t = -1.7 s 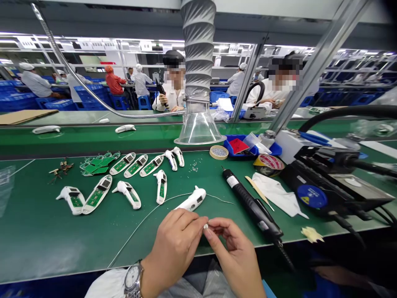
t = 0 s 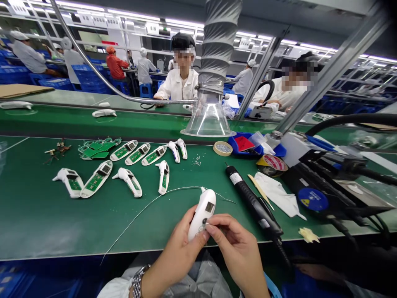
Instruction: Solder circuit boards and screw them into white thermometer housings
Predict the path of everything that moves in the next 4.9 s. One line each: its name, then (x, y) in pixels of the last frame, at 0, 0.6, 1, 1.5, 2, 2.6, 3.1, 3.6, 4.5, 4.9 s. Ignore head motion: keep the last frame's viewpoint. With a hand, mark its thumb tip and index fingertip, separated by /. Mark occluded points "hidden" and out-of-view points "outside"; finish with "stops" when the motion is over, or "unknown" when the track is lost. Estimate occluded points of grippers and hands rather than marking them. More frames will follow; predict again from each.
small pale cleaning wad: (206, 224) (204, 222) (205, 220) (205, 217) (206, 219) (204, 218) stops
right hand: (209, 224)/(208, 224) (207, 222)/(206, 220) (209, 222)/(205, 221) (208, 218)/(207, 215) (210, 218)/(213, 210) (210, 219)/(210, 208) (206, 216)/(209, 212) (204, 215)/(209, 209) (205, 218)/(202, 216) (203, 216)/(202, 216)

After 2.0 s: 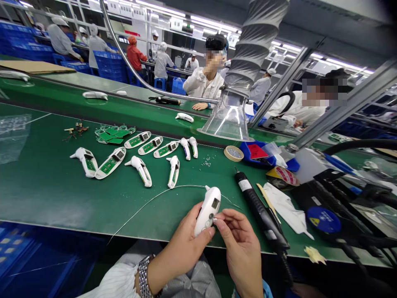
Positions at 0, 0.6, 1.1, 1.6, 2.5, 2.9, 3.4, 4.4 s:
small pale cleaning wad: (215, 219) (213, 218) (211, 216) (210, 214) (211, 216) (210, 216) (212, 215) (208, 214)
right hand: (219, 219)/(223, 212) (219, 220)/(221, 209) (215, 216)/(219, 213) (213, 215)/(219, 210) (213, 218)/(211, 216) (212, 216)/(211, 216) (215, 214)/(213, 216) (211, 213)/(210, 215)

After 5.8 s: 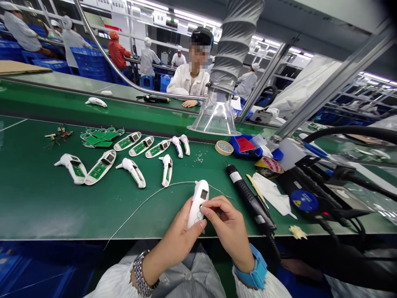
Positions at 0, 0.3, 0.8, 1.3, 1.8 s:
white ear thermometer: (198, 204) (198, 204) (199, 205) (192, 206) (188, 204)
left hand: (207, 217)/(198, 197) (208, 217)/(202, 197) (207, 219)/(201, 196) (202, 216)/(201, 210) (200, 213)/(197, 202)
right hand: (203, 206)/(202, 207) (204, 206)/(203, 206) (205, 204)/(211, 203) (212, 210)/(211, 204) (208, 211)/(207, 208)

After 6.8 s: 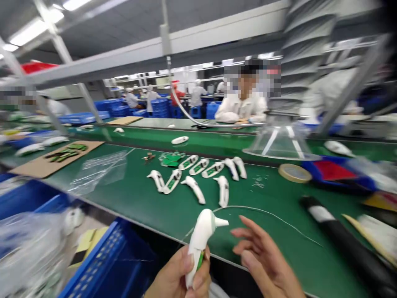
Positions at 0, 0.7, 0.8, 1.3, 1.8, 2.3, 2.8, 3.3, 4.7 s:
white ear thermometer: (200, 244) (251, 267) (250, 261) (254, 280) (252, 289) (250, 290) (250, 289) (251, 291) (248, 286)
small pale cleaning wad: hidden hidden hidden (267, 251) (268, 257) (271, 259) (273, 255) (283, 258) hidden
left hand: (191, 254)/(208, 257) (250, 252)/(274, 270) (248, 246)/(277, 270) (251, 255)/(269, 292) (253, 265)/outside (248, 264)/outside (249, 265)/outside (249, 266)/outside (245, 260)/(264, 297)
right hand: (254, 251)/(248, 221) (277, 242)/(261, 228) (282, 242)/(265, 225) (268, 251)/(257, 234) (272, 257)/(267, 264) (275, 255)/(270, 266) (278, 253)/(271, 260) (287, 253)/(283, 262) (293, 256)/(284, 248)

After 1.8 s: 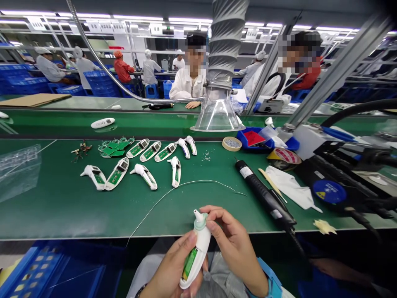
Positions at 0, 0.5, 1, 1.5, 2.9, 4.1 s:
white ear thermometer: (196, 250) (195, 252) (195, 251) (195, 253) (192, 250) (207, 181)
black electric screwdriver: (265, 195) (265, 195) (265, 195) (265, 195) (265, 195) (341, 185)
small pale cleaning wad: (207, 219) (209, 220) (212, 216) (218, 216) hidden hidden
left hand: (197, 230)/(207, 253) (194, 231)/(206, 265) (194, 231)/(205, 271) (193, 233)/(207, 260) (190, 230)/(205, 251) (217, 178)/(215, 174)
right hand: (210, 219)/(207, 225) (211, 217)/(209, 226) (214, 214)/(210, 221) (220, 211)/(218, 219) (224, 212)/(219, 207) (377, 185)/(357, 153)

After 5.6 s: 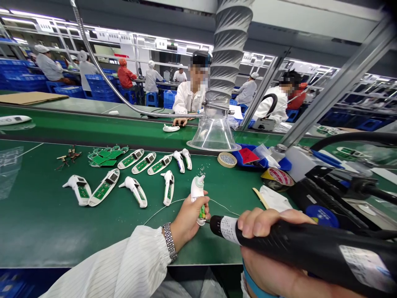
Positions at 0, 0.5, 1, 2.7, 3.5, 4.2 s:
white ear thermometer: (198, 199) (206, 206) (214, 176) (214, 257) (76, 297) (201, 241)
black electric screwdriver: (304, 247) (351, 256) outside (263, 225) stops
white thermometer front cover: hidden hidden hidden hidden (141, 217) (111, 213)
left hand: (209, 198)/(206, 193) (221, 205)/(217, 201) (214, 191)/(212, 182) (247, 285)/(230, 272) (117, 255)/(112, 241) (183, 224)/(184, 196)
right hand: outside/(288, 220) outside/(339, 222) (381, 266)/(353, 216) (226, 235)/(206, 232) (160, 215)/(157, 214) (192, 259)/(190, 266)

